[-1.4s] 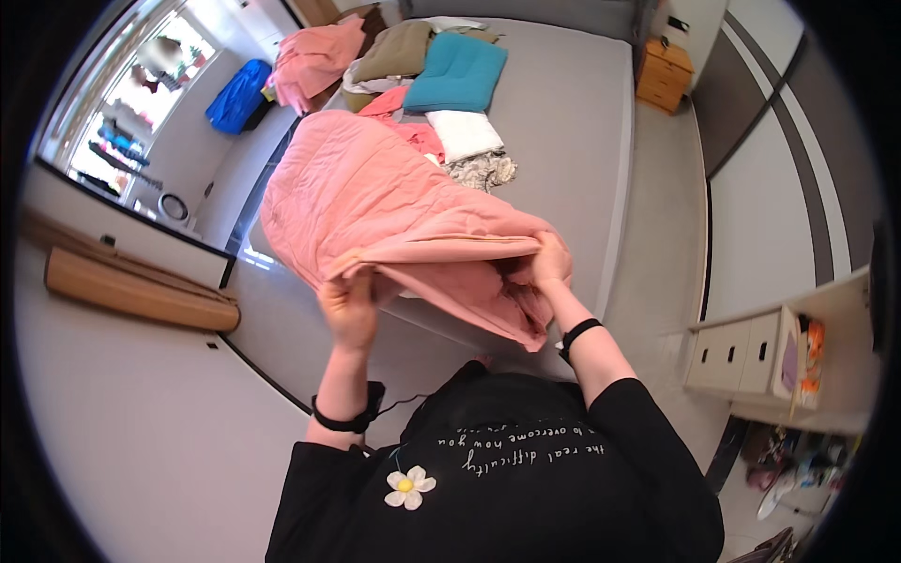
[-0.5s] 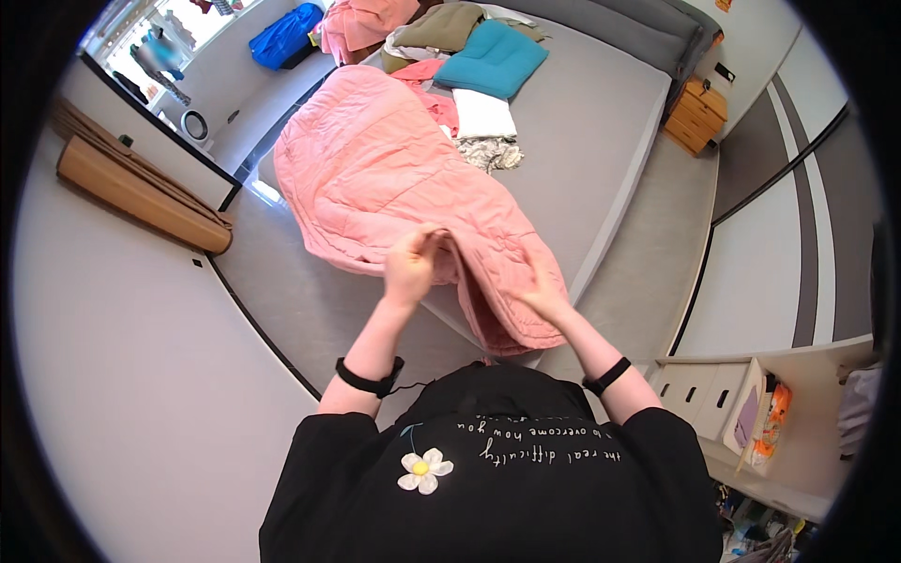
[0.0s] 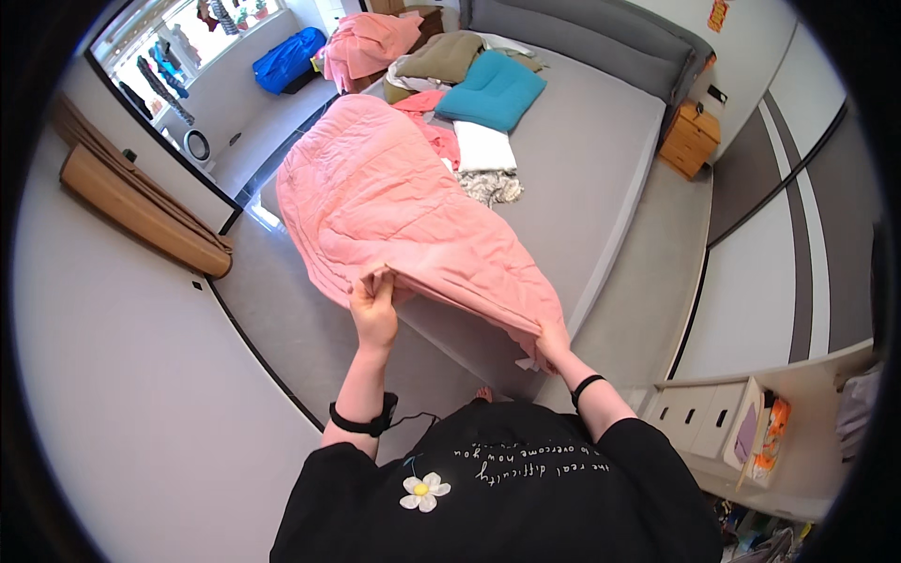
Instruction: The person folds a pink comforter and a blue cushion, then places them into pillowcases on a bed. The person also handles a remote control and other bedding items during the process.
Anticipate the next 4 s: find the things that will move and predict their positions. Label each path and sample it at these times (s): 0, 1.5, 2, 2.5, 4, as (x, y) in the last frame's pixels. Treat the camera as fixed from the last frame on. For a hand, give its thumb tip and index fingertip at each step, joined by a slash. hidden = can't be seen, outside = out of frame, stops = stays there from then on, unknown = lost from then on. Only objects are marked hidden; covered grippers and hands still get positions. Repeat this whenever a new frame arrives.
pink comforter: (401, 218) (572, 303) (514, 331) (505, 329) (411, 211)
left hand: (386, 275)/(387, 265) (524, 460)/(526, 454) (548, 455)/(544, 450) (532, 485)/(527, 480) (294, 333)/(297, 331)
right hand: (538, 335)/(533, 322) (682, 276)/(680, 274) (594, 433)/(581, 413) (556, 467)/(551, 464) (371, 306)/(373, 306)

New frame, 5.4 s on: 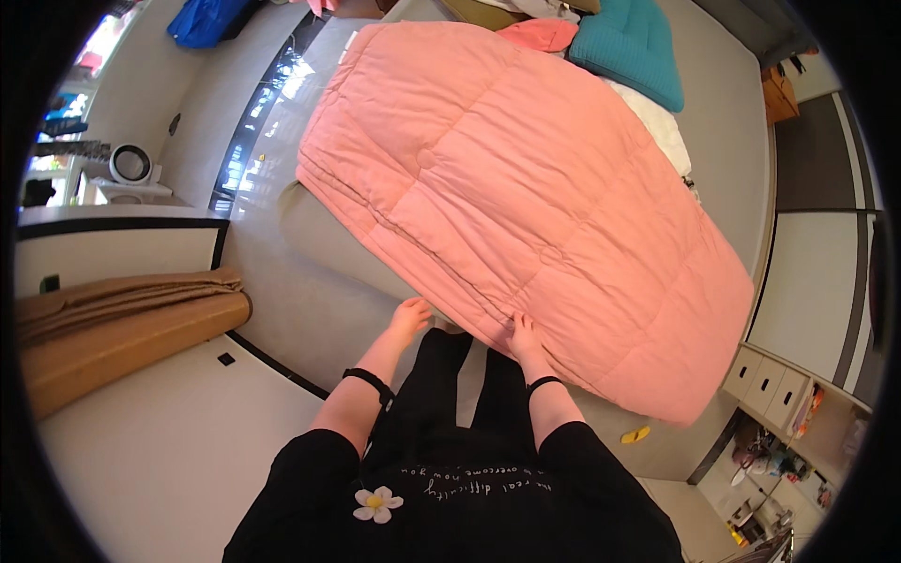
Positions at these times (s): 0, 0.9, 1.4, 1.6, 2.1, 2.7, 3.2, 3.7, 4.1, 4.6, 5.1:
pink comforter: (521, 211) (535, 211) (528, 199) (528, 199) (528, 199) (452, 145) (382, 110) (372, 102) (374, 145) (316, 165) (300, 144)
left hand: (423, 300)/(423, 298) (385, 214)/(390, 210) (368, 276)/(360, 274) (350, 270)/(349, 268) (342, 227)/(352, 229) (331, 183)/(333, 185) (295, 144)/(299, 139) (241, 124)/(267, 123) (259, 153)/(272, 150) (232, 156)/(248, 164) (270, 103)/(278, 124)
right hand: (510, 337)/(515, 311) (532, 380)/(532, 371) (480, 368)/(483, 355) (457, 353)/(459, 339) (396, 296)/(397, 284) (374, 234)/(380, 229) (323, 188)/(335, 171) (266, 152)/(270, 140) (233, 157)/(238, 151) (205, 187)/(209, 160) (194, 178)/(193, 169)

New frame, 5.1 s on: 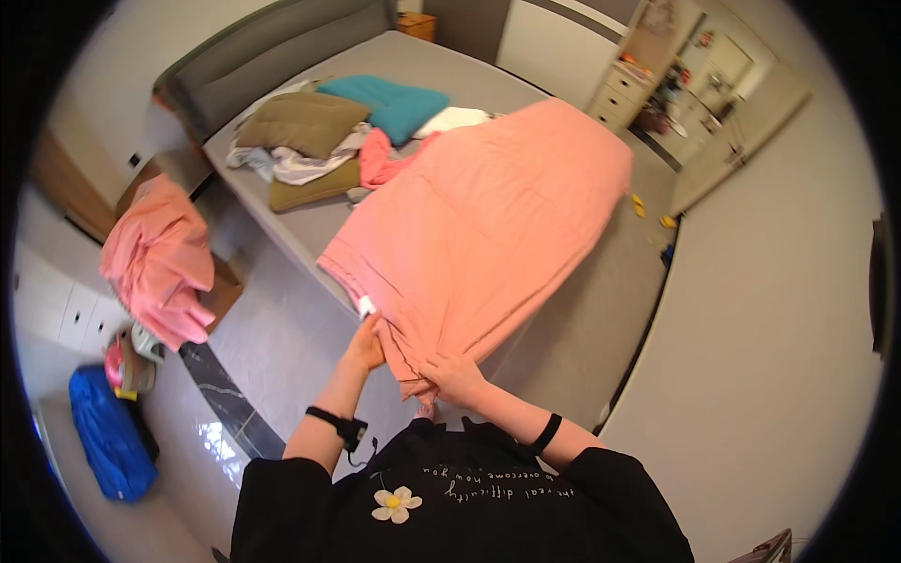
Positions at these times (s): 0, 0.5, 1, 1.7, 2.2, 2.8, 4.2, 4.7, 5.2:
pink comforter: (479, 232) (469, 249) (483, 258) (442, 205) (429, 207) (419, 187) (415, 232) (419, 232) (438, 226)
left hand: (373, 311)/(394, 315) (360, 301)/(364, 290) (405, 318)/(411, 315) (354, 256)/(375, 260) (344, 228)/(362, 229) (323, 198)/(346, 204) (278, 226)/(280, 226) (285, 233)/(287, 230) (336, 302)/(344, 298)
right hand: (432, 383)/(427, 374) (461, 421)/(460, 414) (422, 407)/(443, 389) (411, 329)/(412, 331) (395, 356)/(394, 353) (353, 275)/(356, 272) (394, 396)/(396, 388) (385, 397)/(387, 389) (357, 270)/(391, 263)

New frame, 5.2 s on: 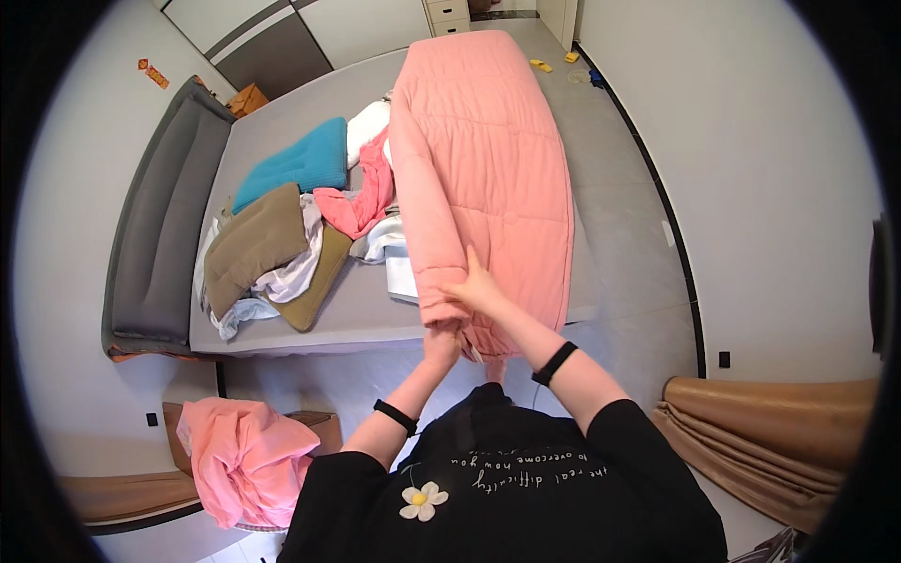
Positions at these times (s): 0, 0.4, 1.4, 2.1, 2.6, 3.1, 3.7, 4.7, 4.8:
pink comforter: (481, 190) (478, 177) (519, 180) (518, 174) (517, 136) (509, 116) (500, 103) (486, 75) (488, 70)
left hand: (458, 326)/(461, 317) (399, 268)/(412, 270) (553, 275)/(556, 257) (565, 289)/(551, 274) (539, 193)/(522, 193) (530, 138)/(514, 141) (513, 97)/(501, 104) (478, 75)/(470, 75) (484, 71)/(477, 70)
right hand: (456, 282)/(472, 253) (451, 289)/(447, 279) (617, 332)/(614, 325) (669, 299)/(664, 294) (643, 184)/(636, 181) (608, 110)/(602, 111) (562, 69)/(557, 71) (522, 51)/(519, 56) (513, 49)/(511, 54)

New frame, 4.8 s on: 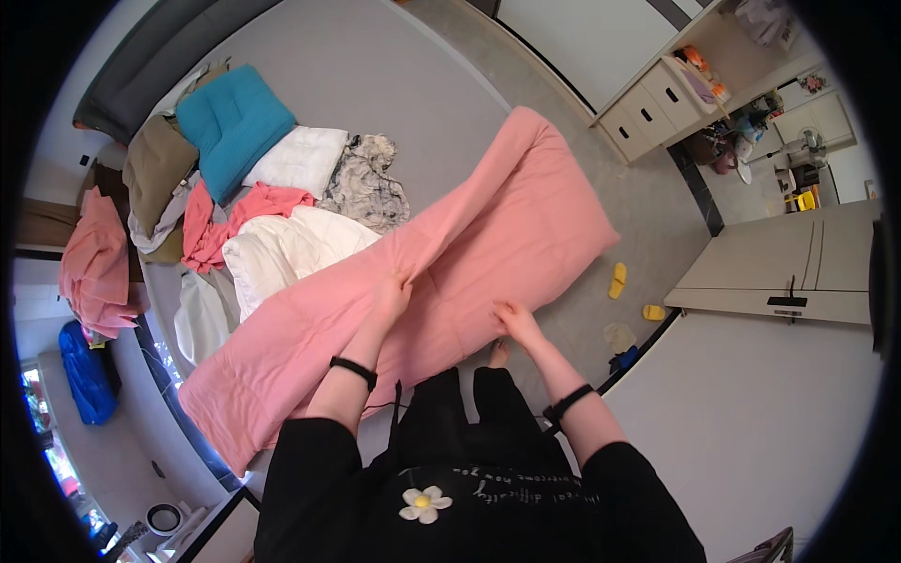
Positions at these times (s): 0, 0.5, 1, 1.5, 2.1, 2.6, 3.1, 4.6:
pink comforter: (415, 289) (438, 303) (455, 285) (480, 255) (514, 246) (588, 236) (605, 252) (647, 187)
left hand: (407, 284)/(412, 270) (420, 386)/(429, 376) (475, 262)/(449, 249) (516, 226)/(493, 226) (563, 208)/(555, 219) (626, 209)/(626, 199) (668, 242)/(677, 242) (661, 224)/(639, 213)
right hand: (494, 309)/(495, 302) (503, 265)/(517, 247) (572, 294)/(568, 282) (609, 274)/(604, 268) (575, 237)/(568, 218) (635, 212)/(630, 174) (609, 224)/(589, 172) (649, 100)/(632, 97)

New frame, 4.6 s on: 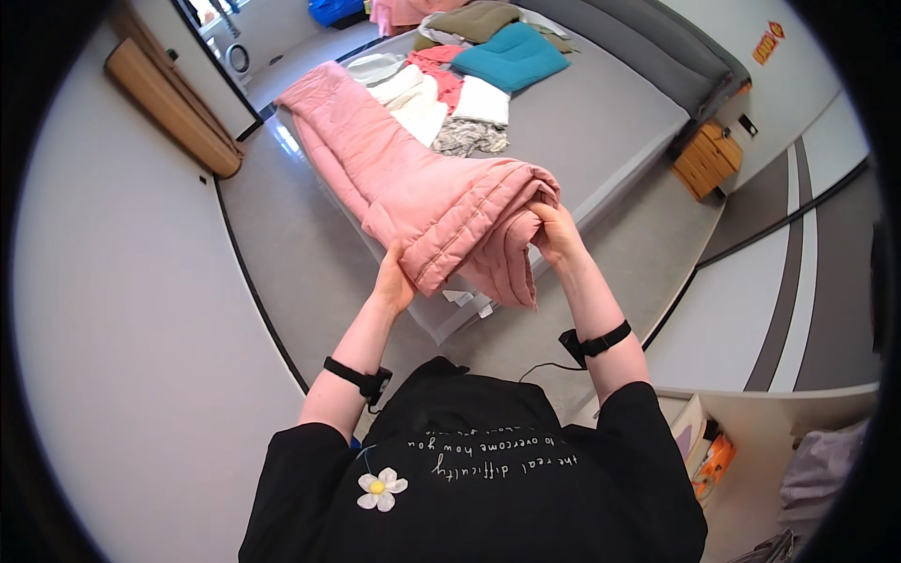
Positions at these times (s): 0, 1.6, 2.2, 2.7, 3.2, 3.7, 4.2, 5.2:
pink comforter: (422, 190) (433, 197) (488, 206) (474, 227) (448, 242) (422, 234) (430, 238) (445, 245)
left hand: (401, 235)/(419, 233) (527, 276)/(475, 279) (550, 281)/(548, 259) (515, 267)/(529, 260) (462, 333)/(456, 330) (454, 343)/(439, 347) (459, 336)/(444, 339) (471, 319)/(473, 316)
right hand: (532, 201)/(528, 190) (513, 206)/(503, 183) (634, 155)/(626, 135) (609, 283)/(596, 281) (564, 355)/(537, 351) (538, 315)/(530, 309) (525, 266)/(537, 249) (497, 317)/(500, 316)

